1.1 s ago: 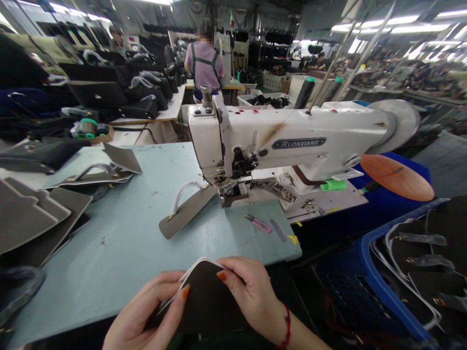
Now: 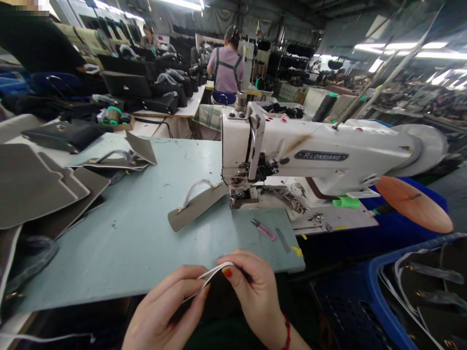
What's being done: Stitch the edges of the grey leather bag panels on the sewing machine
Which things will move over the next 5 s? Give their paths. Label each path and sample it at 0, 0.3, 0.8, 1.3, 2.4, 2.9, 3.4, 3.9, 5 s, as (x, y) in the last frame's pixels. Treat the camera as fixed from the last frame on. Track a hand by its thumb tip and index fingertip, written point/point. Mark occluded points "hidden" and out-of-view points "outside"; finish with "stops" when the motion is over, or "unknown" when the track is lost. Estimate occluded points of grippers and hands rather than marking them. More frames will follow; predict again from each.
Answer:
grey leather panel with wrapped handle: (212, 290) (217, 283) (223, 276) (227, 277) (186, 269) (200, 196) (217, 199) stops
left hand: (203, 292)/(208, 294) (206, 291)/(213, 293) (215, 279)/(218, 286) (218, 282)/(221, 276) unknown
right hand: (224, 267)/(215, 269) (227, 265)/(217, 270) (236, 264)/(228, 268) (236, 265)/(227, 273) (215, 274)/(209, 285) (223, 224)/(222, 244) (231, 200)/(227, 217) (232, 200)/(225, 216) (233, 197)/(226, 213)

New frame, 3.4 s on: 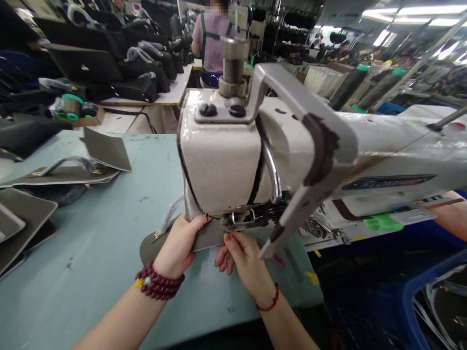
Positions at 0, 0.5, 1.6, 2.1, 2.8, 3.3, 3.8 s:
grey leather panel with wrapped handle: (207, 231) (207, 232) (203, 230) (204, 227) (193, 201) (177, 215) (175, 231)
left hand: (214, 214)/(213, 209) (220, 214)/(219, 203) (224, 227)/(225, 231) (221, 222)/(216, 222) (221, 224)/(215, 230) (223, 226)/(222, 237) (228, 233)/(231, 241)
right hand: (226, 232)/(222, 255) (228, 231)/(220, 252) (228, 227)/(220, 245) (226, 230)/(216, 243) (227, 240)/(217, 251) (238, 244)/(229, 252) (259, 246)/(251, 251)

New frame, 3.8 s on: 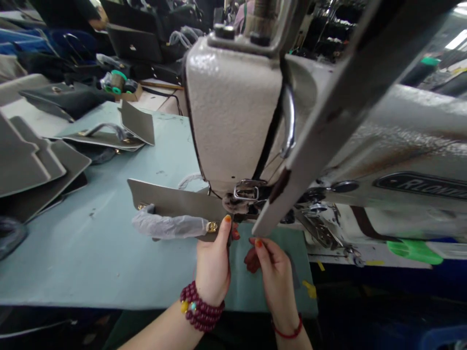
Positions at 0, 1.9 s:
right hand: (258, 239)/(249, 243) (273, 251)/(271, 243)

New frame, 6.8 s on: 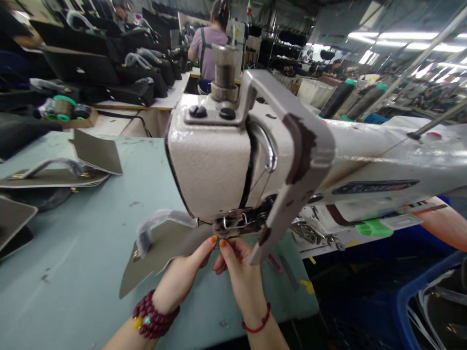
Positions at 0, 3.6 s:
grey leather panel with wrapped handle: (164, 253) (215, 306)
left hand: (211, 237)/(202, 257) (204, 222)/(207, 224)
right hand: (222, 240)/(218, 259) (219, 238)/(228, 261)

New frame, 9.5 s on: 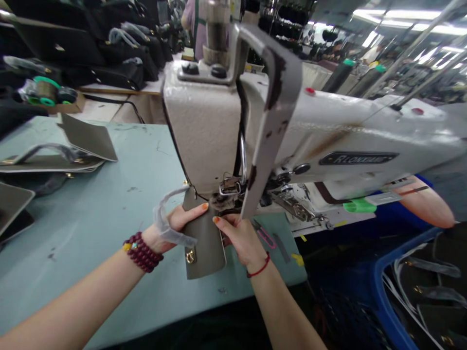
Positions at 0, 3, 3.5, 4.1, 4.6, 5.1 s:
grey leather panel with wrapped handle: (204, 235) (214, 229) (210, 231) (200, 228) (198, 229) (195, 229)
right hand: (215, 217)/(215, 228) (228, 214)/(228, 224) (224, 217)/(222, 224) (217, 223)/(217, 234) (218, 227)/(213, 246) (228, 226)/(219, 246)

